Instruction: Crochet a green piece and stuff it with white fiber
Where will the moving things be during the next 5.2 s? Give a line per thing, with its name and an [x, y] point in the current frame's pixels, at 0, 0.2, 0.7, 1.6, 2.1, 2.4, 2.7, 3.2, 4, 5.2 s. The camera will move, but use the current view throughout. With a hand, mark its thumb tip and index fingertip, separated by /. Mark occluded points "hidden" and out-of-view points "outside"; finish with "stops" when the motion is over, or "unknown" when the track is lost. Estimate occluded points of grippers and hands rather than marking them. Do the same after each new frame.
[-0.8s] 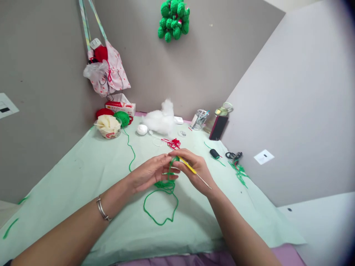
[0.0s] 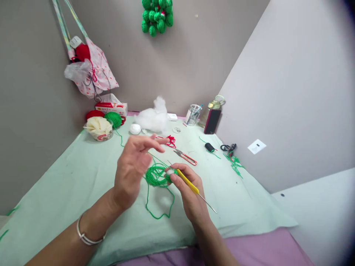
yellow-handled crochet hook: [189, 183] [193, 182] [184, 181] [190, 187] [191, 189] [191, 187] [189, 187] [191, 194] [199, 191] [192, 182]
small green crochet piece: [170, 175] [173, 173] [167, 173] [170, 183] [170, 191] [170, 188] [169, 190] [164, 189] [170, 196] [163, 193]
left hand: [153, 153]/[159, 152] [168, 178]/[169, 169] [167, 176]/[174, 154] [175, 190]/[169, 162] [171, 196]/[176, 173] [172, 193]/[178, 171] [170, 195]/[179, 179] [170, 195]/[162, 162] [171, 203]/[161, 154] [166, 199]/[161, 157]
right hand: [170, 174]/[171, 169] [175, 170]/[175, 166] [170, 171]/[167, 165] [177, 176]/[175, 172] [176, 177]/[173, 176] [176, 174]/[175, 173] [175, 175]/[173, 176] [175, 184]/[175, 181] [185, 189]/[180, 185] [185, 181]/[178, 185]

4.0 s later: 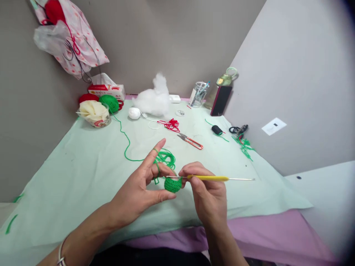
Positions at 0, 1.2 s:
yellow-handled crochet hook: [208, 178] [199, 168]
small green crochet piece: [173, 184] [165, 180]
left hand: [175, 191]/[162, 138] [169, 186]/[162, 141]
right hand: [190, 176]/[184, 172] [190, 167]/[182, 171]

